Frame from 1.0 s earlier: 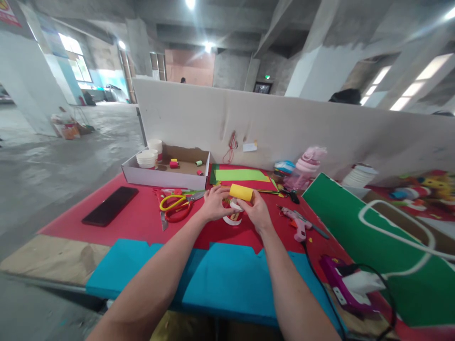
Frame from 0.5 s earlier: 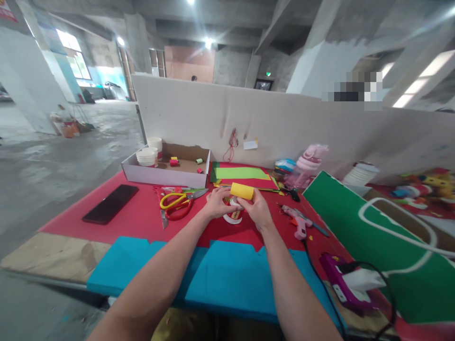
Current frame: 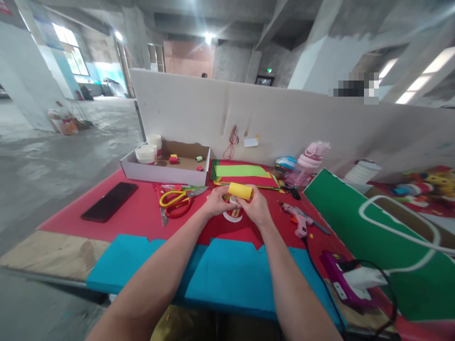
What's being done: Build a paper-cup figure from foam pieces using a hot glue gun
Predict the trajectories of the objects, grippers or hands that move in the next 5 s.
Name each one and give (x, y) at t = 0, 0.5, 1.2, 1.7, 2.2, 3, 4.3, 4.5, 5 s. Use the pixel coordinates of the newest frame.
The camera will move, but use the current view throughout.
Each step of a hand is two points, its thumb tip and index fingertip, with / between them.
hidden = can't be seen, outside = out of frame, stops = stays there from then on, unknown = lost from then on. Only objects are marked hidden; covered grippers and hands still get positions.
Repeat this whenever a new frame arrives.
left hand: (240, 207)/(239, 194) (240, 207)/(239, 193) (241, 206)/(240, 192) (237, 191)/(235, 186) (235, 193)/(235, 194) (233, 195)/(232, 195) (234, 195)/(233, 195) (234, 195)/(234, 193) (237, 192)/(237, 188)
right hand: (238, 198)/(243, 187) (237, 197)/(241, 187) (246, 199)/(251, 179) (255, 194)/(252, 192) (249, 194)/(245, 193) (245, 194)/(242, 201) (244, 195)/(241, 200) (244, 194)/(242, 199) (268, 188)/(258, 188)

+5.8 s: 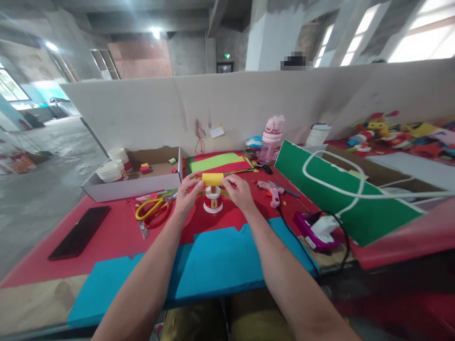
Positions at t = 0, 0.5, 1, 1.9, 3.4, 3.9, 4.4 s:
left hand: (203, 183)/(205, 185) (202, 183)/(204, 184) (188, 200)/(193, 209) (213, 226)/(210, 234) (213, 228)/(212, 233) (207, 224)/(208, 226) unknown
right hand: (223, 178)/(221, 184) (226, 176)/(222, 181) (242, 190)/(232, 193) (225, 219)/(228, 230) (208, 189)/(208, 188) stops

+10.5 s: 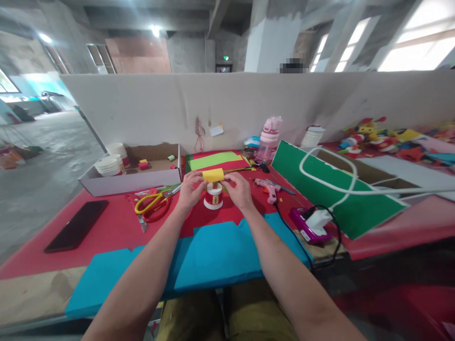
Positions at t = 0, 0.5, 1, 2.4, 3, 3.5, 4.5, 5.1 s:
orange foam roll: hidden hidden hidden (238, 156) (238, 156) (238, 156) hidden (240, 200)
left hand: (206, 181)/(206, 182) (208, 182)/(210, 183) (206, 181)/(206, 182) (188, 181)/(189, 177) (187, 180)/(191, 178) (192, 183)/(195, 181) (199, 185)/(200, 180) (214, 197)/(209, 185)
right hand: (223, 180)/(222, 180) (223, 179)/(220, 178) (222, 180)/(221, 179) (237, 184)/(235, 198) (237, 183)/(235, 186) (240, 183)/(236, 184) (218, 168)/(223, 166) (236, 213)/(236, 204)

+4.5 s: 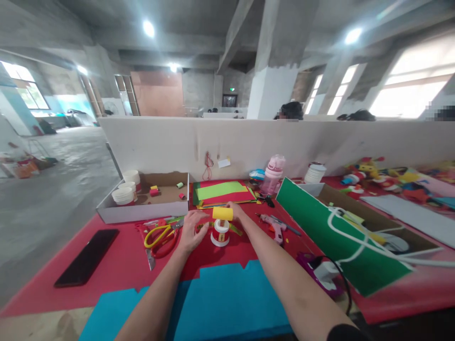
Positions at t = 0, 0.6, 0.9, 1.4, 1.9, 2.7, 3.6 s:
paper-cup figure with yellow foam head: (221, 228) (222, 227) (222, 227) (191, 207) (182, 205) stops
pink hot glue gun: (275, 226) (275, 226) (275, 226) (274, 222) (270, 222) (241, 212) (228, 220)
left hand: (209, 224)/(210, 217) (223, 235)/(218, 221) (225, 232)/(220, 222) (194, 210)/(190, 204) (178, 203)/(180, 201) (174, 205)/(178, 198) (174, 204)/(180, 199)
right hand: (227, 202)/(230, 200) (244, 256)/(244, 246) (239, 247)/(241, 238) (271, 228)/(280, 224) (274, 225)/(276, 221) (237, 210)/(232, 214) (225, 223)/(217, 229)

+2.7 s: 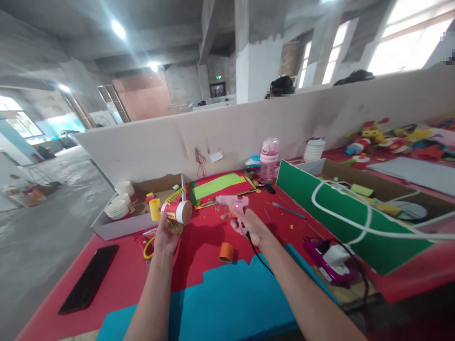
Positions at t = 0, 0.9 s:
pink hot glue gun: (235, 208) (222, 219)
right hand: (229, 207)/(226, 211) (217, 224)/(212, 230)

